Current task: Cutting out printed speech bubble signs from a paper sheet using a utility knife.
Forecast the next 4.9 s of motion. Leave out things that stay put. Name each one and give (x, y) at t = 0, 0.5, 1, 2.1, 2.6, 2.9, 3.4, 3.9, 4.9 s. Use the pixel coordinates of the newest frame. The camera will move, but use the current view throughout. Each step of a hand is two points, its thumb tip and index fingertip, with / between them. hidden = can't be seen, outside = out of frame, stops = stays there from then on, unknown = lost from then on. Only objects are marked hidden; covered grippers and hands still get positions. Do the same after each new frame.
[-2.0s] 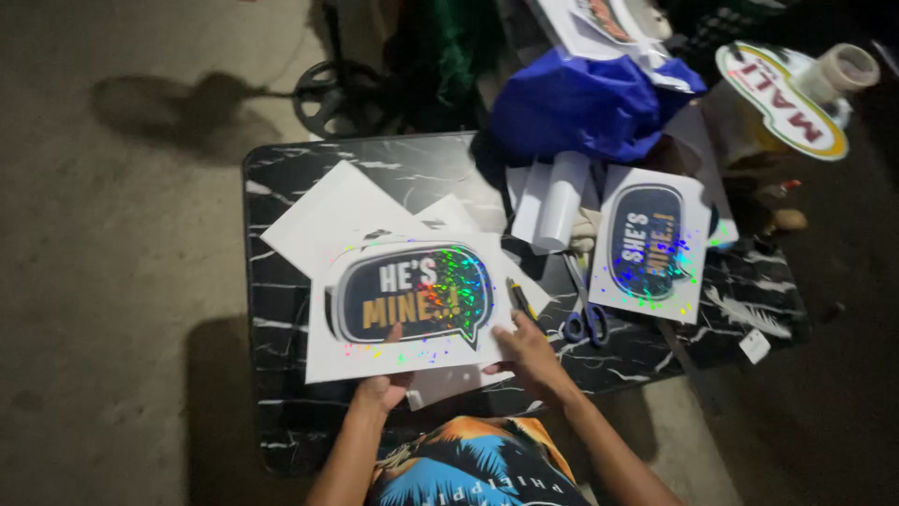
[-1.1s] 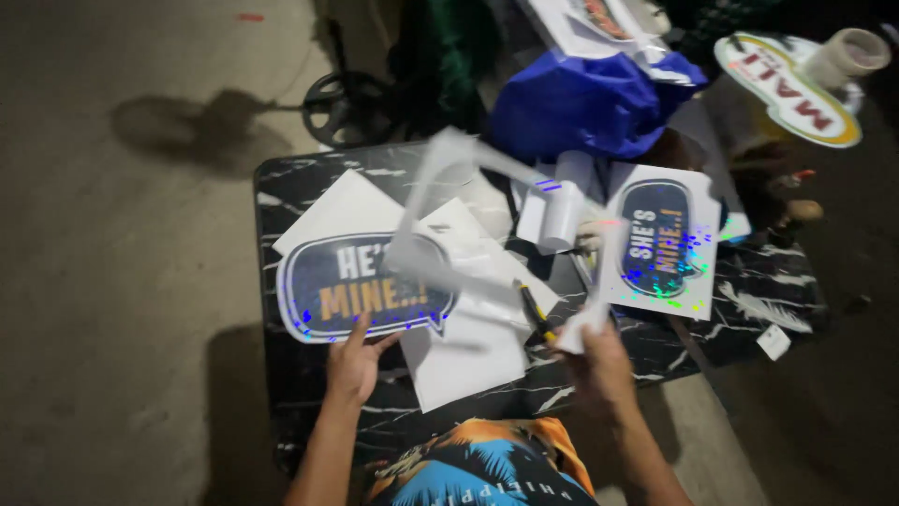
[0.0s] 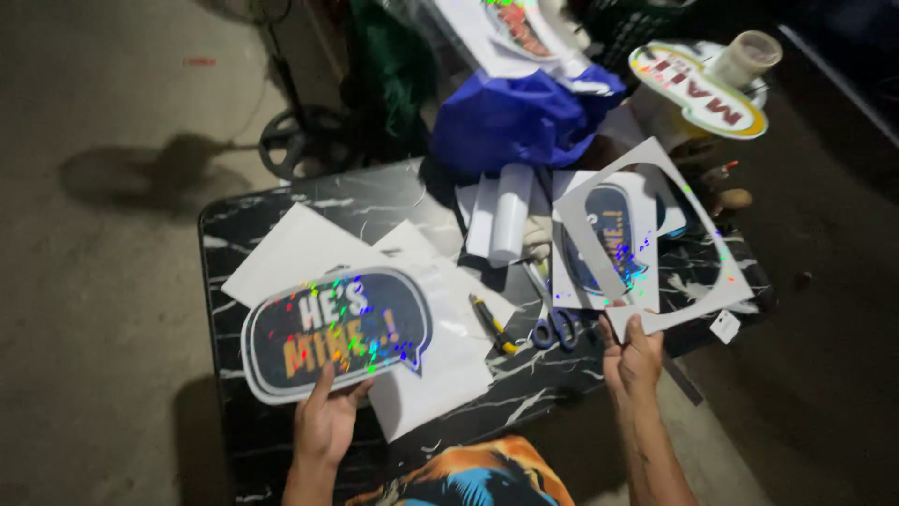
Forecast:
"HE'S MINE..!" speech bubble sign: (337, 333) (364, 374) (378, 379) (404, 344) (364, 347) (352, 351) (359, 353) (380, 354) (416, 365)
white paper offcut with bubble-shaped hole: (650, 239) (619, 213) (584, 218) hidden hidden hidden hidden hidden hidden
"SHE'S MINE..!" printed sheet: (607, 242) (607, 242) (597, 230) (645, 222) (597, 235) stops
yellow and black utility knife: (493, 325) (493, 325) (493, 325) (493, 325) (493, 325) (487, 298) (482, 334) (458, 302) (498, 303)
left hand: (329, 367)/(331, 341) (363, 408)/(351, 382) (378, 410)/(363, 386) (402, 386)/(390, 366) (354, 389)/(348, 366) (334, 386)/(338, 363) (330, 388)/(352, 385) (362, 396)/(360, 393) (388, 425)/(393, 386)
right hand: (637, 317)/(645, 304) (606, 259)/(602, 257) (620, 276)/(625, 272) (680, 261)/(678, 264) (581, 270)/(584, 265) (490, 304)/(497, 279) (495, 317)/(487, 308) (445, 305)/(440, 290) (469, 304)/(454, 292)

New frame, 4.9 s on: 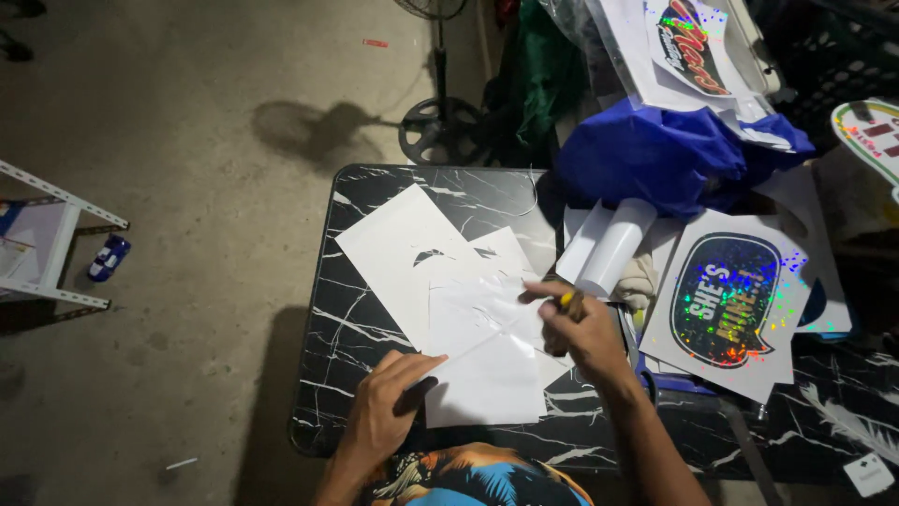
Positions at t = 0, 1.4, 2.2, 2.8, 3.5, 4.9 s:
"HE'S MINE..!" speech bubble sign: (471, 344) (418, 411) (421, 424) (423, 428) stops
yellow and black utility knife: (565, 308) (545, 340) (523, 337) (509, 332) stops
left hand: (428, 387)/(443, 354) (426, 338)/(449, 306) (447, 360)/(479, 331) (445, 362)/(475, 337) (445, 364)/(475, 339) (445, 371)/(477, 345)
right hand: (541, 308)/(530, 293) (570, 360)/(557, 333) (542, 359)/(525, 326) (528, 357)/(511, 327) (527, 358)/(504, 329) (516, 362)/(497, 335)

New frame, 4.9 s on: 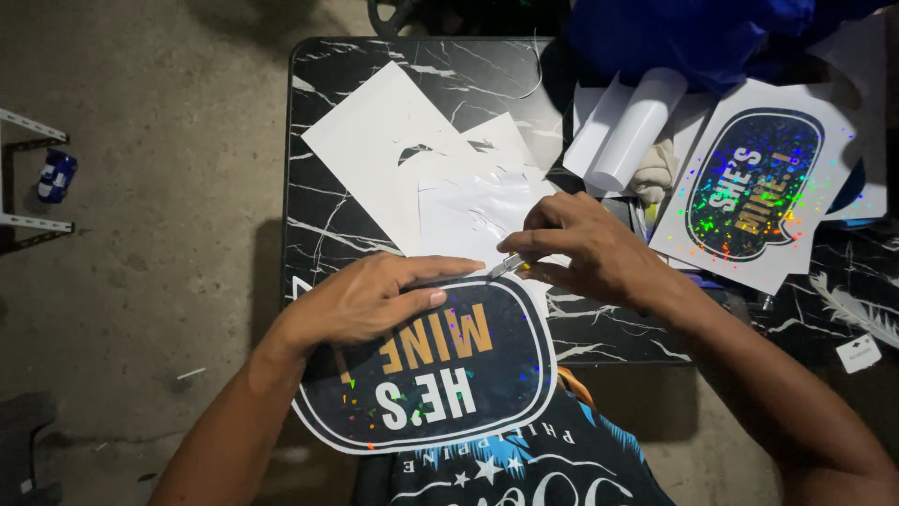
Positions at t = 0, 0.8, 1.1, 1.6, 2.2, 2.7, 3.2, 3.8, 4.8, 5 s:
yellow and black utility knife: (518, 263) (523, 269) (524, 270) (525, 271) (525, 273) (526, 277) (525, 280) (527, 284) (528, 290) (530, 292)
left hand: (444, 297)/(479, 263) (444, 294)/(476, 267) (446, 294)/(477, 269) (442, 294)/(474, 267) (441, 295)/(471, 268) (440, 294)/(471, 270) (438, 297)/(470, 270) (435, 297)/(466, 271) stops
right hand: (525, 278)/(502, 249) (528, 286)/(507, 256) (530, 288)/(510, 259) (528, 289)/(509, 259) (528, 292)/(511, 261) (529, 295)/(514, 264) (529, 299)/(514, 266) (528, 304)/(514, 269) (527, 307)/(517, 274) (529, 311)/(520, 275)

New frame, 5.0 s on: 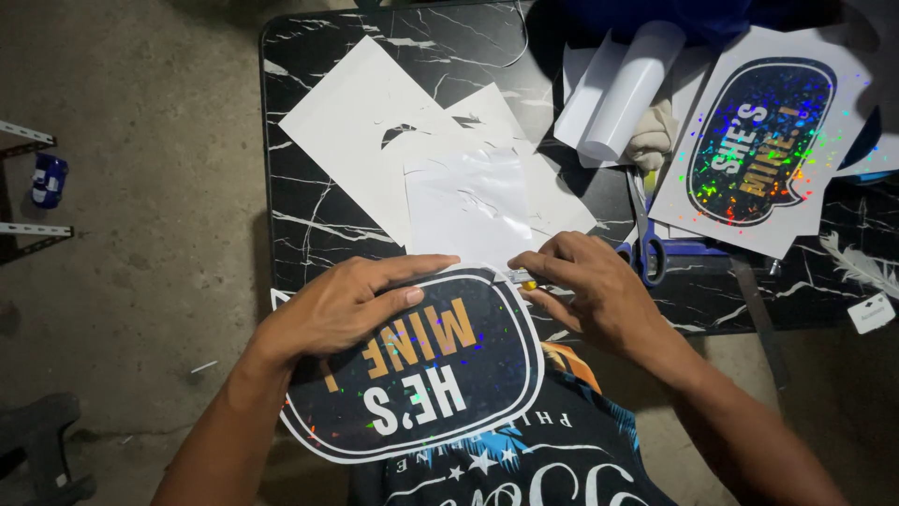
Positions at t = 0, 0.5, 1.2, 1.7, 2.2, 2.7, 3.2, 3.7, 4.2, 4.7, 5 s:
"HE'S MINE..!" speech bubble sign: (410, 365) (409, 365) (409, 369) (410, 369) (409, 370) (407, 369) (406, 368) (405, 368) (402, 366) (413, 305) (417, 303)
yellow and black utility knife: (527, 280) (529, 285) (530, 297) (533, 306) (535, 314) (536, 323) (538, 332) (540, 341) (540, 351) (533, 226) (519, 196)
left hand: (422, 291)/(453, 263) (422, 293)/(449, 263) (418, 299)/(445, 266) (416, 299)/(444, 265) (414, 299)/(440, 267) (412, 300)/(437, 265) (407, 299)/(433, 263) (407, 299)/(430, 265) (400, 298)/(426, 263) (378, 241)/(392, 199) (368, 249)/(369, 197)
right hand: (526, 299)/(515, 262) (533, 307)/(517, 270) (530, 319)/(522, 280) (532, 325)/(525, 285) (533, 332)/(529, 294) (538, 341)/(528, 301) (539, 350)/(534, 312) (539, 359)/(537, 318) (539, 368)/(536, 327) (542, 238)/(531, 205) (522, 212)/(510, 182)

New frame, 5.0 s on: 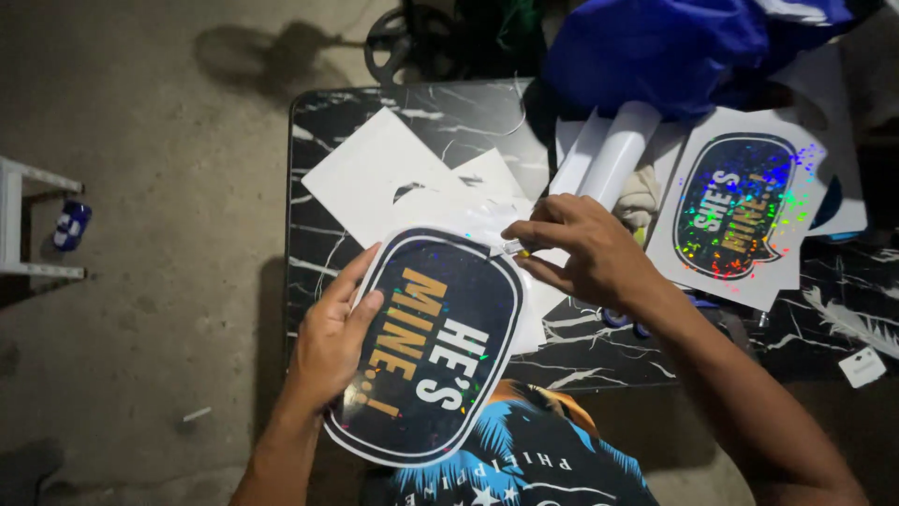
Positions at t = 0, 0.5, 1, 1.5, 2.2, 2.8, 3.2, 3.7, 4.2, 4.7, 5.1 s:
yellow and black utility knife: (518, 249) (512, 252) (519, 257) (522, 260) (525, 266) (526, 268) (528, 272) (529, 277) (532, 280) stops
right hand: (521, 263)/(510, 237) (515, 266)/(506, 241) (519, 269)/(510, 243) (523, 273)/(512, 247) (526, 277)/(517, 251) (527, 281)/(520, 255) (529, 284)/(524, 258) (528, 291)/(525, 264) (527, 293)/(527, 266) stops

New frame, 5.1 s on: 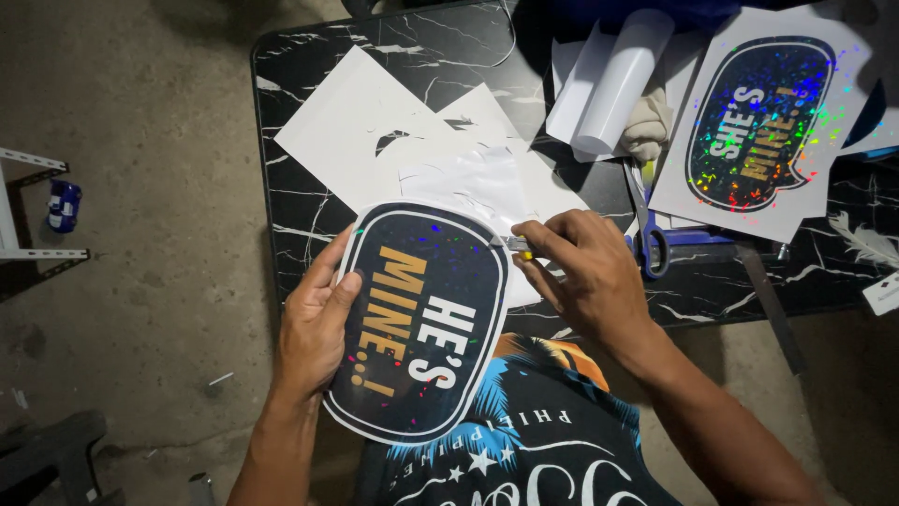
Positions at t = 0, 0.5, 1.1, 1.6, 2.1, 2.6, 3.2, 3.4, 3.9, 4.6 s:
"HE'S MINE..!" speech bubble sign: (416, 323) (414, 322) (406, 312) (412, 294) stops
yellow and black utility knife: (523, 247) (522, 252) (512, 238) (484, 181) (478, 183) (484, 187) (487, 191) (486, 193) (486, 202) (478, 186)
left hand: (358, 273)/(357, 229) (358, 274)/(354, 229) (348, 264)/(345, 219) (357, 271)/(353, 241) (363, 280)/(354, 244) (364, 276)/(354, 240) (363, 276)/(353, 240) (362, 276)/(353, 240) (360, 276)/(351, 240) (356, 280)/(345, 245)
right hand: (520, 264)/(517, 232) (516, 269)/(517, 238) (507, 259)/(508, 221) (488, 199)/(475, 169) (482, 202)/(468, 173) (487, 205)/(476, 174) (489, 211)/(478, 182) (485, 214)/(476, 183) (486, 221)/(479, 191) (477, 204)/(468, 172)

